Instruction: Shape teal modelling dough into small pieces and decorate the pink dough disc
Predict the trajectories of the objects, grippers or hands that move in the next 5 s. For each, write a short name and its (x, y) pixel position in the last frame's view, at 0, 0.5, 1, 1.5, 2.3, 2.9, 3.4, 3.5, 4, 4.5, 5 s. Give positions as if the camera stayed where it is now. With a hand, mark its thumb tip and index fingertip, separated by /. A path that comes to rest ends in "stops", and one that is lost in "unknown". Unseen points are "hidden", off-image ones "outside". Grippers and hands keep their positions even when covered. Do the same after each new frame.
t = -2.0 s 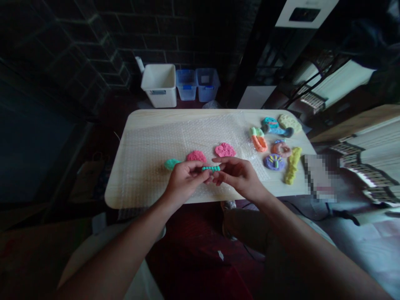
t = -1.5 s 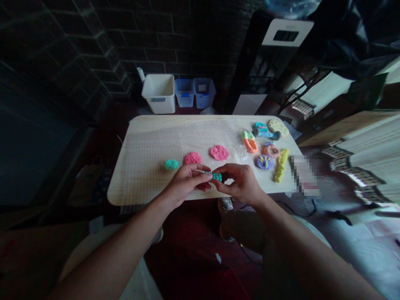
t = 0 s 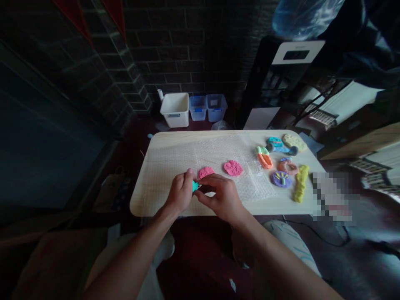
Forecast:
teal dough lump: (195, 186) (194, 191) (188, 192) (191, 195) (190, 194) (183, 173) (183, 177) stops
small teal dough ball: hidden hidden hidden hidden (197, 193) hidden hidden hidden (205, 175) (201, 176) hidden
left hand: (192, 170)/(196, 185) (191, 178)/(196, 181) (188, 181)/(191, 189) (193, 185)/(196, 190) (196, 180)/(196, 184) (185, 176)/(187, 173) (186, 178)/(185, 167) (182, 176)/(182, 169) (203, 175)/(206, 179) (202, 173)/(202, 171) (205, 164)/(201, 166)
right hand: (196, 194)/(193, 189) (191, 196)/(189, 194) (187, 198)/(185, 193) (191, 202)/(190, 202) (194, 197)/(190, 196) (220, 167)/(218, 170) (224, 168)/(222, 169) (224, 167)/(221, 170) (204, 178)/(201, 175) (216, 175)/(216, 163) (196, 169)/(193, 162)

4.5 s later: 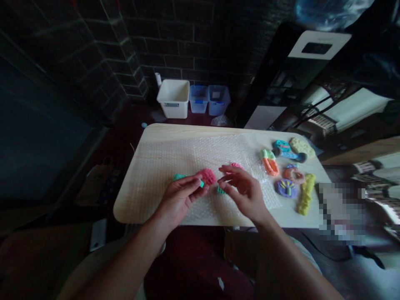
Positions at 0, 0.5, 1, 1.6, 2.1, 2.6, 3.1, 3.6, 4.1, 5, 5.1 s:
small teal dough ball: (201, 183) hidden hidden (207, 178) (205, 177) (203, 177) (171, 154) hidden hidden (192, 173) (186, 166)
left hand: (204, 181)/(202, 177) (209, 173)/(203, 173) (208, 178)/(208, 176) (209, 176)/(207, 178) (206, 176)/(206, 176) (206, 178)/(209, 178) (176, 150)/(174, 149) (189, 161)/(187, 164) (200, 176)/(192, 174) (197, 173)/(197, 168) (191, 166)/(189, 162)
right hand: (220, 184)/(220, 169) (197, 178)/(194, 167) (205, 177)/(199, 170) (203, 185)/(199, 172) (204, 186)/(196, 168) (206, 182)/(197, 170) (230, 162)/(225, 159) (232, 158)/(229, 157) (229, 159)/(226, 159) stops

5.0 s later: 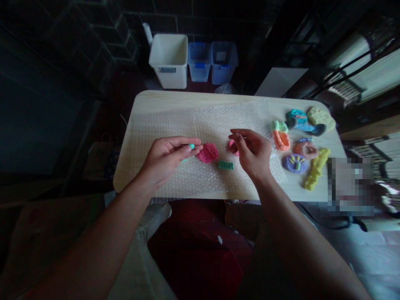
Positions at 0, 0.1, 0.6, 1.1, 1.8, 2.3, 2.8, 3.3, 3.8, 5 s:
small teal dough ball: (192, 147) (184, 138) (186, 143) (188, 148) (196, 147) (208, 155) (209, 157) (218, 147) hidden (238, 138)
left hand: (198, 146)/(198, 141) (191, 138)/(188, 134) (184, 131)/(182, 132) (197, 151)/(189, 144) (199, 145)/(201, 137) (207, 152)/(207, 145) (207, 154)/(208, 146) (205, 148)/(205, 143) (189, 138)/(190, 142) (192, 139)/(198, 145)
right hand: (233, 133)/(229, 132) (234, 133)/(231, 132) (235, 132)/(232, 132) (234, 133)/(230, 133) (212, 152)/(209, 138) (204, 160)/(201, 155) (203, 164)/(202, 157) (214, 151)/(212, 145) (241, 131)/(243, 136) (227, 139)/(234, 138)

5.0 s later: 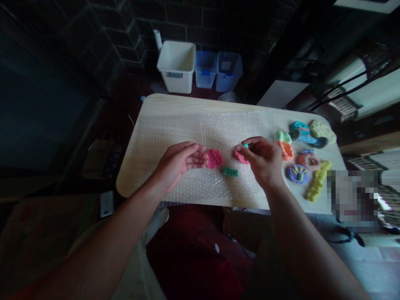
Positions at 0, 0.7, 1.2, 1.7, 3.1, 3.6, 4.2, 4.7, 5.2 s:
small teal dough ball: (246, 146) hidden hidden (213, 159) hidden (228, 159) (230, 155) (229, 153) (225, 156)
left hand: (202, 144)/(206, 150) (219, 159)/(220, 159) (218, 159)/(217, 158) (219, 154)/(221, 160) (202, 147)/(204, 152) (204, 148)/(206, 154) (209, 151)/(210, 157) stops
right hand: (235, 147)/(241, 146) (214, 172)/(215, 148) (228, 152)/(226, 150) (215, 169)/(215, 154) (224, 155)/(224, 157) (220, 167)/(228, 159) (224, 158)/(227, 153) (224, 155)/(223, 149) (220, 160)/(219, 151)

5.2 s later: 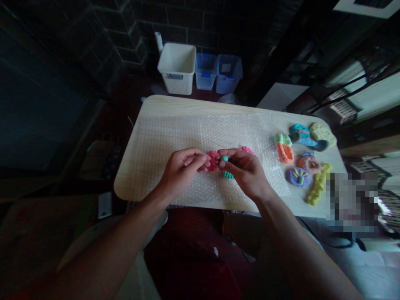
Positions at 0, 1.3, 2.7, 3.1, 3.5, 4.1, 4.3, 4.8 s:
small teal dough ball: (225, 158) (210, 160) (206, 163) (211, 158) (215, 170) (216, 166) (216, 167) (215, 163)
left hand: (211, 155)/(211, 161) (216, 162)/(214, 159) (214, 148)/(209, 165) (218, 162)/(215, 157) (222, 162)/(210, 175) (221, 164)/(220, 168) (221, 159)/(216, 173) (228, 174)/(224, 175)
right hand: (220, 163)/(218, 154) (220, 160)/(217, 157) (226, 159)/(223, 158) (220, 165)/(214, 157) (213, 174)/(209, 170) (212, 174)/(212, 164) (216, 170)/(213, 172) (215, 173)/(220, 172)

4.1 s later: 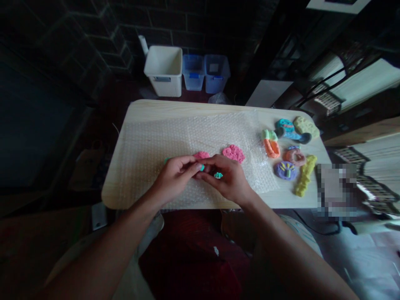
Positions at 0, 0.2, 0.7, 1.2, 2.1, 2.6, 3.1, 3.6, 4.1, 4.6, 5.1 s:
small teal dough ball: (202, 167) (202, 168) (200, 164) (198, 160) (201, 167) (212, 158) (211, 157) (216, 156) (211, 165) (197, 163) (200, 166)
left hand: (206, 165)/(207, 169) (205, 160)/(202, 174) (213, 174)/(211, 175) (202, 161)/(206, 163) (204, 165)/(199, 155) (193, 153)/(194, 154) (197, 156)/(197, 161) (186, 150)/(188, 155) (189, 157)/(189, 163) (201, 161)/(205, 163) (204, 165)/(208, 170)
right hand: (198, 175)/(197, 165) (201, 171)/(199, 174) (202, 174)/(207, 173) (206, 167)/(203, 158) (200, 174)/(190, 166) (211, 156)/(206, 161) (207, 161)/(205, 158) (209, 159)/(212, 156) (202, 172)/(208, 166) (197, 174)/(192, 161) (199, 171)/(194, 163)

